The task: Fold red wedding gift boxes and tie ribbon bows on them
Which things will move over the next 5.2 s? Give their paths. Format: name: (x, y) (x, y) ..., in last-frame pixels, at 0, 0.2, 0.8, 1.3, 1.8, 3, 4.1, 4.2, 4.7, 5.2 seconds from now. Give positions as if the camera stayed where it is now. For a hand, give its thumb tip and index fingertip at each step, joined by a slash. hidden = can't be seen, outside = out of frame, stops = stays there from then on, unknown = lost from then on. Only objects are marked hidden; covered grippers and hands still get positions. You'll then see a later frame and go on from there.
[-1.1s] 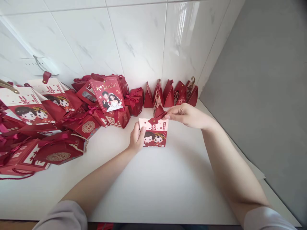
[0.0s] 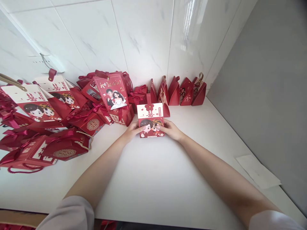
red and cream gift box with two cartoon faces: (151, 121) (151, 122) (151, 120) (148, 118) (148, 120) (150, 116) (145, 120) stops
left hand: (146, 127)/(149, 124) (147, 129)/(149, 124) (143, 122)/(147, 120) (139, 119)/(143, 118) (145, 124)/(143, 117) (134, 118)/(140, 124) (132, 117)/(141, 116) (137, 118)/(142, 116) stops
right hand: (157, 127)/(154, 123) (157, 128)/(154, 122) (158, 123)/(154, 123) (154, 140)/(155, 118) (156, 125)/(155, 129) (158, 127)/(157, 116) (150, 136)/(154, 115) (151, 136)/(153, 117) stops

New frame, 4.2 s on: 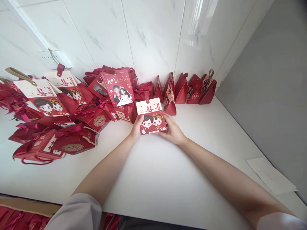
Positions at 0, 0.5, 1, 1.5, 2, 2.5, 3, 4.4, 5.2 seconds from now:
red and cream gift box with two cartoon faces: (151, 117) (151, 116) (151, 116) (152, 124) (155, 118) (154, 117) (154, 119) (157, 118) (157, 118)
left hand: (143, 115)/(148, 113) (145, 115)/(149, 114) (145, 115)/(149, 114) (142, 112)/(155, 119) (141, 114)/(153, 120) (136, 113)/(151, 113) (144, 115)/(149, 113) (151, 120)/(153, 118) (150, 119)/(152, 123)
right hand: (157, 133)/(159, 114) (157, 132)/(159, 116) (157, 132)/(159, 116) (158, 133)/(160, 116) (162, 124)/(161, 123) (167, 123)/(161, 116) (168, 122)/(159, 116) (165, 119)/(162, 121) (165, 118)/(162, 121)

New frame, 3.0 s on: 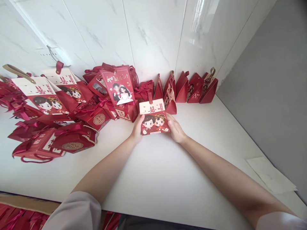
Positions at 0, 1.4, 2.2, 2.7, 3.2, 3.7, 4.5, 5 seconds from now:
left hand: (144, 114)/(149, 112) (151, 119)/(153, 117) (150, 118)/(152, 122) (150, 118)/(152, 121) (150, 118)/(152, 121) (150, 118)/(153, 121) (146, 114)/(149, 113) (147, 119)/(157, 113)
right hand: (168, 121)/(159, 115) (165, 117)/(162, 120) (165, 117)/(162, 119) (165, 117)/(162, 119) (165, 117)/(162, 119) (165, 117)/(162, 119) (158, 132)/(159, 117) (159, 133)/(156, 125)

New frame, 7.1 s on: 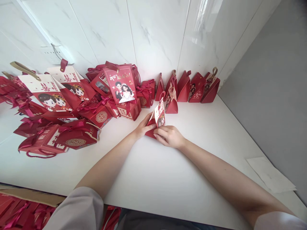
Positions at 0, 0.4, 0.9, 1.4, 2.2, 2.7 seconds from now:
red and cream gift box with two cartoon faces: (157, 121) (157, 121) (159, 117) (159, 115) (151, 114) (156, 122)
left hand: (156, 125)/(158, 112) (157, 125)/(157, 112) (160, 129)/(155, 108) (159, 127)/(151, 107) (157, 120)/(147, 106) (150, 117)/(152, 115)
right hand: (156, 134)/(155, 135) (159, 133)/(155, 129) (176, 112)/(172, 104) (173, 119)/(169, 116) (164, 130)/(157, 120) (171, 111)/(172, 102)

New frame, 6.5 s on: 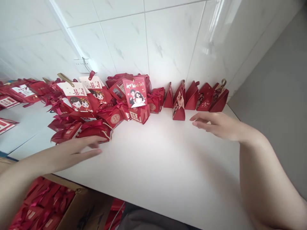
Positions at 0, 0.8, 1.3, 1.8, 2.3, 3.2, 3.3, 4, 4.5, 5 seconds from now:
red gift box with wedding couple and gold lettering: (135, 92) (136, 91) (140, 98) (137, 98) (167, 123) (171, 130) (169, 127) (169, 122) (166, 122) (138, 104)
red and cream gift box with bride and groom: (179, 103) (188, 105) (189, 105) (189, 105) (189, 105) (189, 105) (189, 105) (189, 105) (189, 105) (187, 106)
left hand: (99, 150)/(102, 141) (135, 100)/(125, 92) (135, 98)/(129, 93) (130, 94)/(125, 94) (157, 118)/(150, 118) (167, 134)/(162, 123) (164, 130)/(156, 121) (161, 126)/(160, 125) (160, 130)/(158, 132) (140, 116)/(138, 113)

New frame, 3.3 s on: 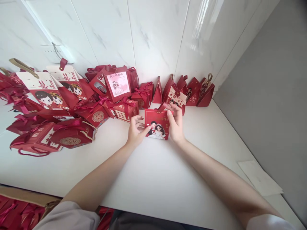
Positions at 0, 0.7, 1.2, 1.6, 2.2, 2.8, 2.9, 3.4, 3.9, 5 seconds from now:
red gift box with wedding couple and gold lettering: (157, 124) (156, 119) (154, 119) (121, 101) (128, 88) stops
red and cream gift box with bride and groom: (176, 100) (176, 100) (176, 100) (174, 102) (169, 114) (157, 119) (155, 115) stops
left hand: (152, 128)/(144, 119) (148, 124)/(147, 122) (148, 128)/(146, 130) (124, 114)/(122, 110) (133, 117)/(128, 110) (152, 130)/(151, 117) (149, 126)/(147, 115) (147, 123)/(151, 121) (147, 123)/(151, 121) (147, 124)/(149, 125)
right hand: (169, 111)/(170, 107) (164, 117)/(160, 115) (173, 111)/(171, 113) (176, 109)/(176, 103) (176, 109)/(181, 109) (164, 119)/(160, 116) (164, 119)/(161, 114) (163, 119)/(162, 115) (165, 119)/(166, 116) (164, 118)/(160, 121)

